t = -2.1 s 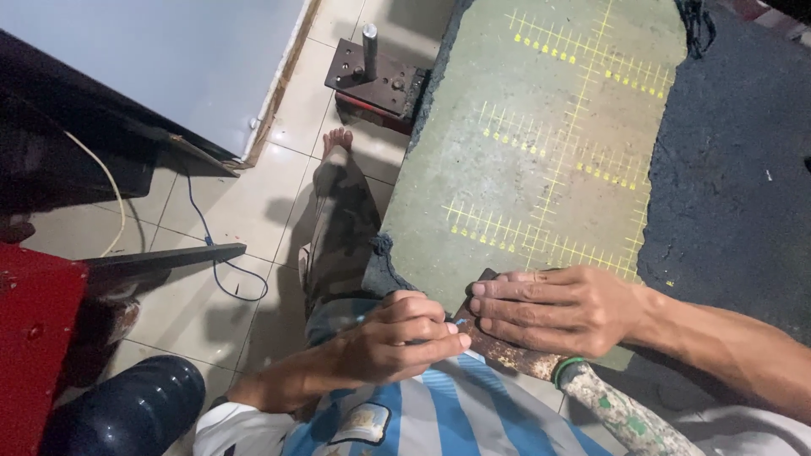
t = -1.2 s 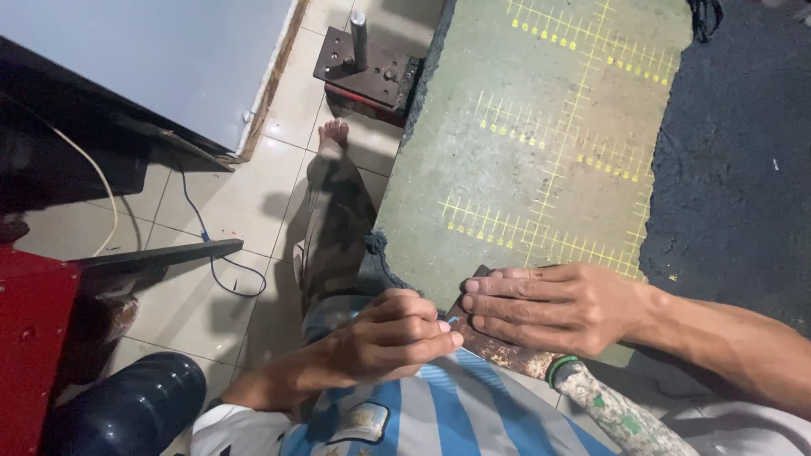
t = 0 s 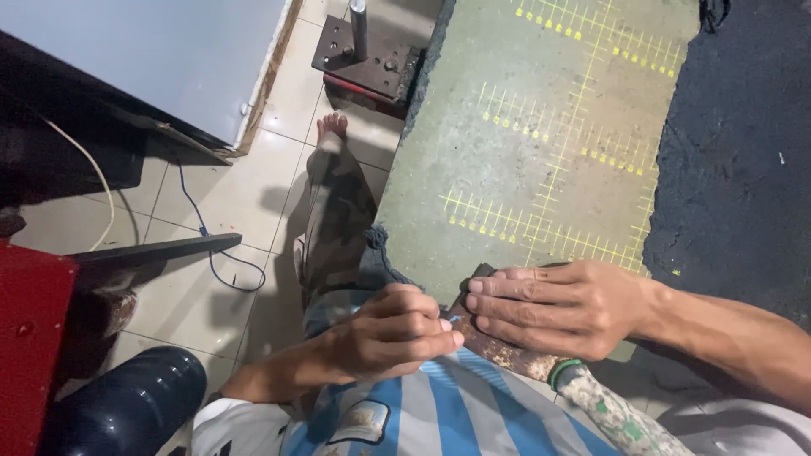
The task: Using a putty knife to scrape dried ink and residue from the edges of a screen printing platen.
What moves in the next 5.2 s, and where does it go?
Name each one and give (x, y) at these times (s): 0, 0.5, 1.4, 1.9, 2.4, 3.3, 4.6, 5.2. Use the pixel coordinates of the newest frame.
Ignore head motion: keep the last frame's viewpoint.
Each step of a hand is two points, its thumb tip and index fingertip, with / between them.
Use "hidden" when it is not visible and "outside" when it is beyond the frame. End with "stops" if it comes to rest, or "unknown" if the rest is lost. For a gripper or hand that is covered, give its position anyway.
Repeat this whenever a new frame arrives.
rusty putty knife with paint-crusted handle: (570, 377) (569, 375) (567, 379) (568, 378) (567, 379) (570, 379) (577, 371) (580, 364)
left hand: (452, 337)/(456, 344) (452, 339)/(451, 346) (449, 344)/(455, 344) (452, 335)/(457, 343) (451, 335)/(457, 345) (449, 335)/(455, 343) (441, 339)/(438, 328) (435, 322)/(431, 309)
right hand: (505, 330)/(480, 324) (502, 331)/(476, 323) (503, 334)/(474, 321) (496, 358)/(478, 329) (487, 335)/(473, 330) (485, 329)/(474, 330) (498, 346)/(478, 327) (497, 329)/(477, 322)

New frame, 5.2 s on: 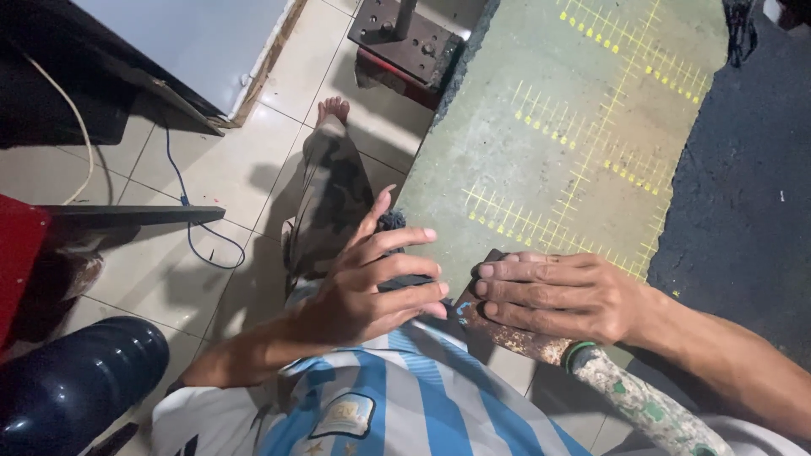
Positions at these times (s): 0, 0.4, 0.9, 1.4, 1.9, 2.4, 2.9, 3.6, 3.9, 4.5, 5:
right hand: (502, 320)/(486, 311) (502, 323)/(489, 316) (504, 322)/(486, 317) (499, 317)/(481, 314) (502, 321)/(487, 314) (509, 320)/(492, 314) (511, 314)/(494, 311) (511, 316)/(493, 313) (506, 310)/(493, 310) (496, 312)/(477, 309) (496, 344)/(473, 306)

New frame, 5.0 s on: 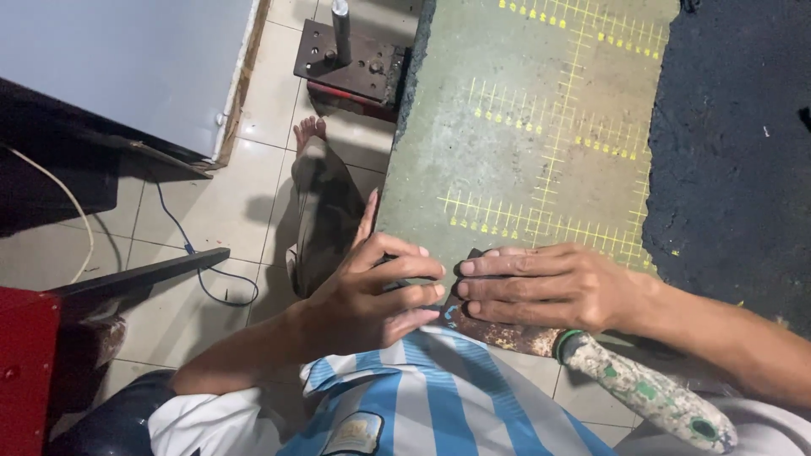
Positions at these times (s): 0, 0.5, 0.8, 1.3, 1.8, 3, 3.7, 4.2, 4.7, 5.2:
rusty putty knife with paint-crusted handle: (580, 351) (580, 351) (582, 351) (669, 326) (693, 317) (674, 252) (519, 119) (479, 114) (474, 125) (470, 133)
left hand: (438, 312)/(439, 299) (440, 316)/(437, 305) (441, 314)/(447, 300) (451, 303)/(458, 308) (445, 315)/(450, 317) (415, 332)/(417, 313) (400, 297)/(384, 253) (394, 295)/(379, 253) (388, 282)/(363, 225) (372, 267)/(357, 236)
right hand: (500, 345)/(472, 311) (509, 347)/(475, 310) (500, 346)/(475, 310) (548, 302)/(547, 281) (573, 285)/(563, 260) (564, 293)/(553, 231) (436, 205)/(453, 193) (438, 182)/(472, 185) (429, 199)/(482, 206) (425, 201)/(479, 216)

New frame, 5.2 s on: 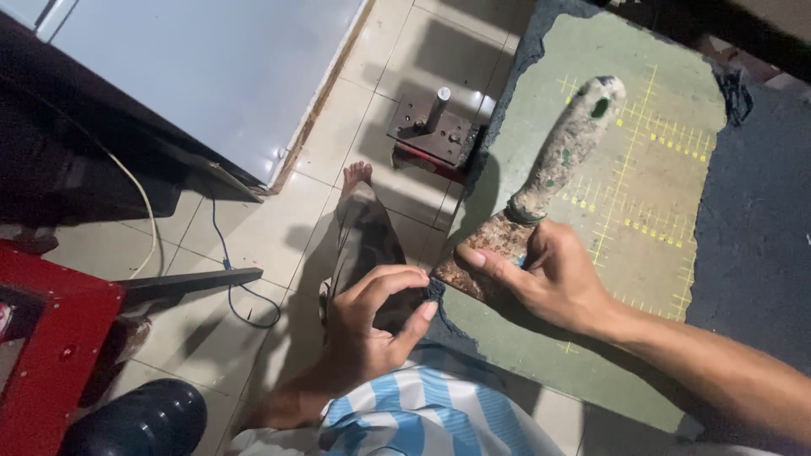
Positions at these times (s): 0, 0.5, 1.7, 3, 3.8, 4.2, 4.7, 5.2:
rusty putty knife with paint-crusted handle: (528, 204) (534, 207) (539, 213) (534, 220) (529, 218) (524, 219) (537, 224) (592, 189)
dark clump of dried ink: (435, 289) (434, 289) (431, 295) (427, 296) (419, 295) (429, 299) (429, 291) (438, 307)
left hand: (428, 311)/(421, 282) (427, 307)/(420, 285) (437, 313)/(425, 280) (435, 309)/(426, 281) (427, 309)/(423, 277) (424, 310)/(440, 285) (430, 305)/(437, 279) (444, 312)/(446, 291)
right hand: (480, 257)/(529, 278) (486, 260)/(536, 277) (490, 265)/(541, 291) (486, 279)/(519, 296) (483, 274)/(541, 291) (482, 279)/(539, 293) (478, 281)/(512, 301) (520, 229)/(539, 259)

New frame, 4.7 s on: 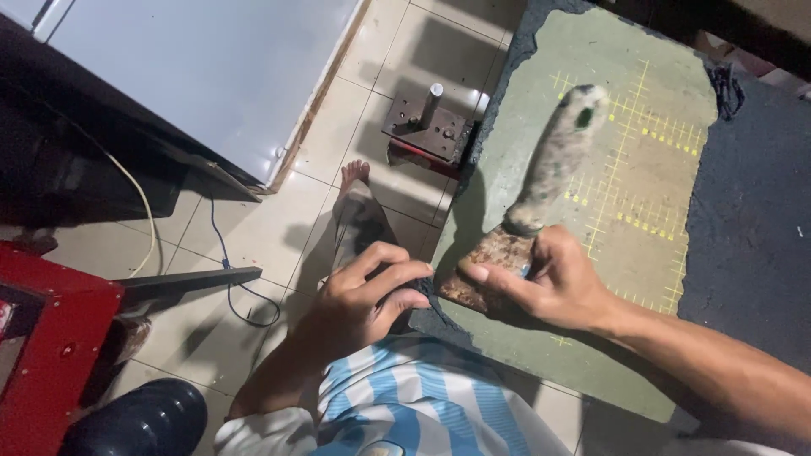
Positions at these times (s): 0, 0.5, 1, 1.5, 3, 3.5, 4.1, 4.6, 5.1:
rusty putty knife with paint-crusted handle: (525, 217) (577, 182) (575, 184) (577, 181) (571, 177) (571, 174) (566, 177) (572, 183) (576, 182)
dark clump of dried ink: (422, 286) (431, 303) hidden hidden hidden hidden hidden hidden (441, 330)
left hand: (423, 299)/(429, 274) (436, 306)/(438, 286) (431, 303)/(425, 299) (442, 300)/(442, 295) (467, 328)/(460, 315) (453, 343)/(471, 295) (454, 334)/(461, 319) (449, 344)/(456, 332) (409, 266)/(421, 271)
right hand: (468, 274)/(502, 293) (509, 223)/(528, 252) (501, 221)/(521, 246) (507, 215)/(526, 239) (503, 212)/(521, 231) (514, 227)/(518, 221) (509, 230)/(516, 228) (510, 235)/(513, 224) (510, 216)/(521, 247)

